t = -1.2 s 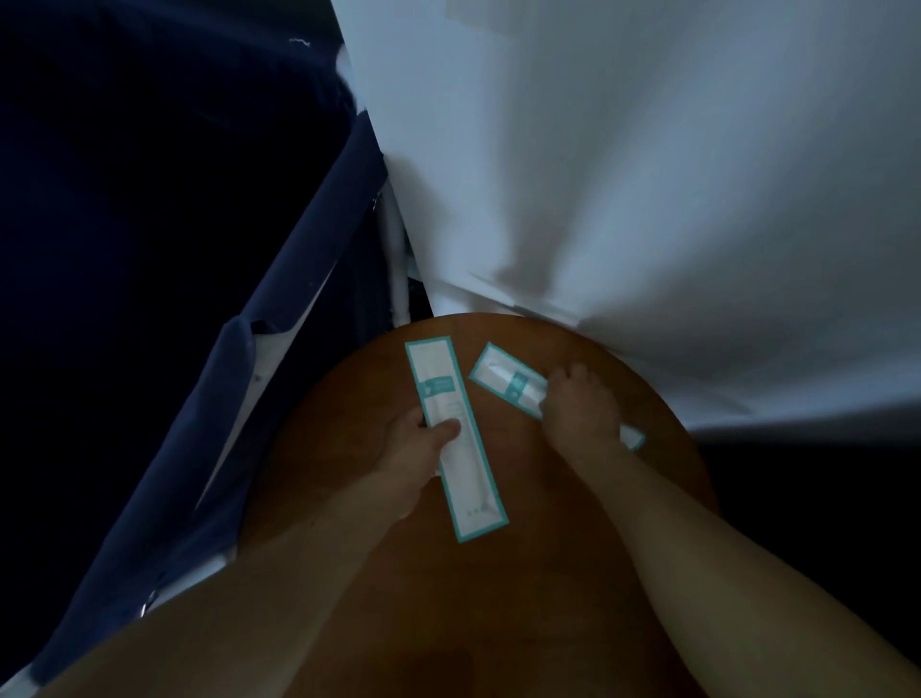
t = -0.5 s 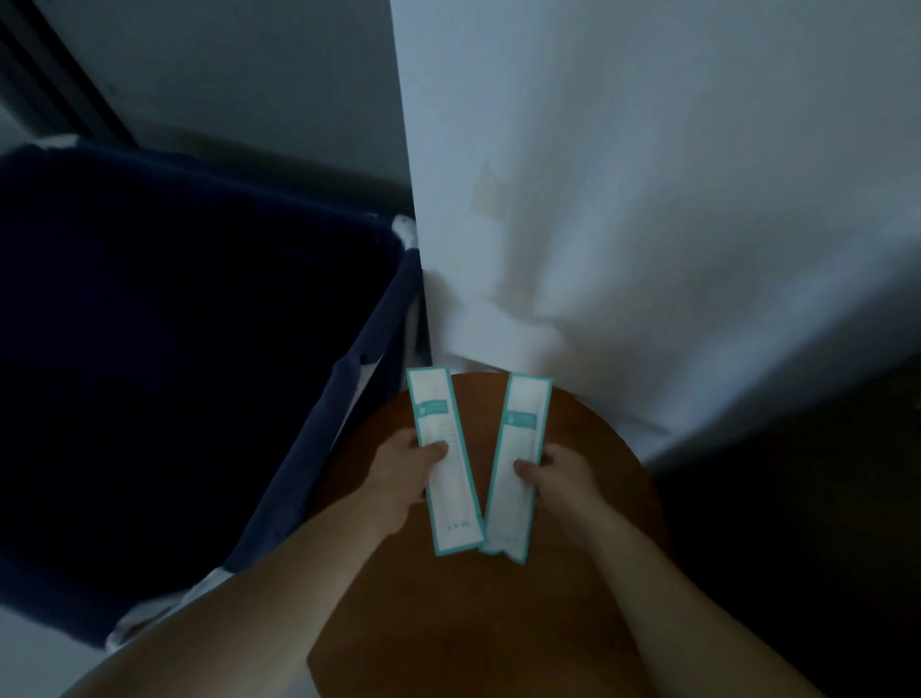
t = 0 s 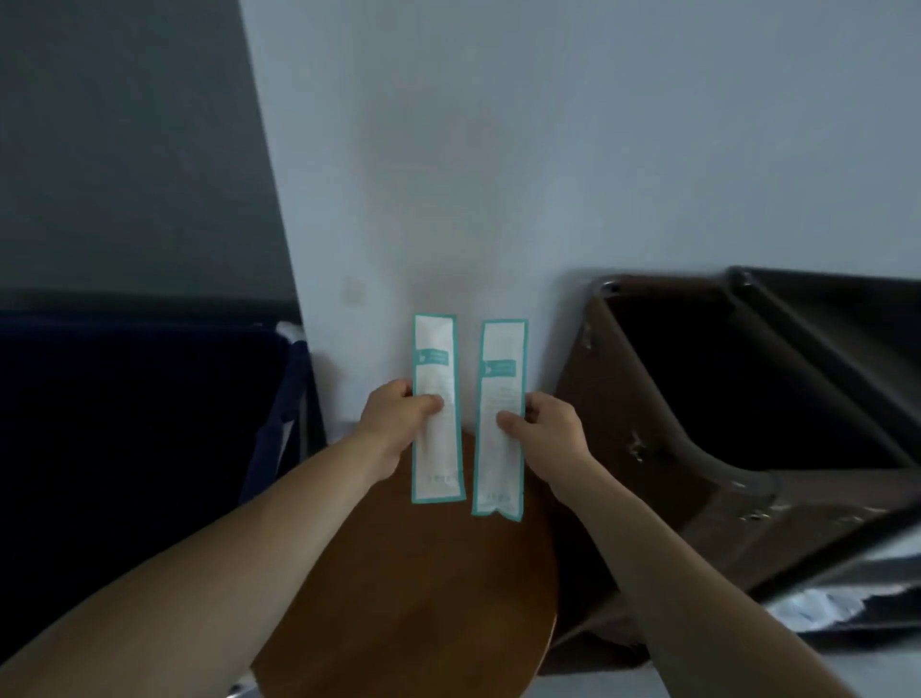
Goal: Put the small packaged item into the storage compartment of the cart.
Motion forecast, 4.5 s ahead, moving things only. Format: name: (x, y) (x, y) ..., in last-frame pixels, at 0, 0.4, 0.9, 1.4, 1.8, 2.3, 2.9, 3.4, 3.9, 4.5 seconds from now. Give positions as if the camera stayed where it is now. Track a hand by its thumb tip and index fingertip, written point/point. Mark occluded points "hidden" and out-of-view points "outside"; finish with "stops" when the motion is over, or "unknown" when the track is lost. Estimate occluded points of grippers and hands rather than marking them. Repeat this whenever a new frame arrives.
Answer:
long white packet with teal border: (437, 409) (728, 411) outside outside outside outside outside outside outside outside
long white packet with teal border: (501, 419) outside outside outside outside outside outside outside outside outside
left hand: (439, 402)/(440, 396) (736, 404)/(730, 395) outside outside outside outside outside outside outside outside
right hand: (498, 415)/(498, 411) (843, 457)/(858, 460) outside outside outside outside outside outside outside outside

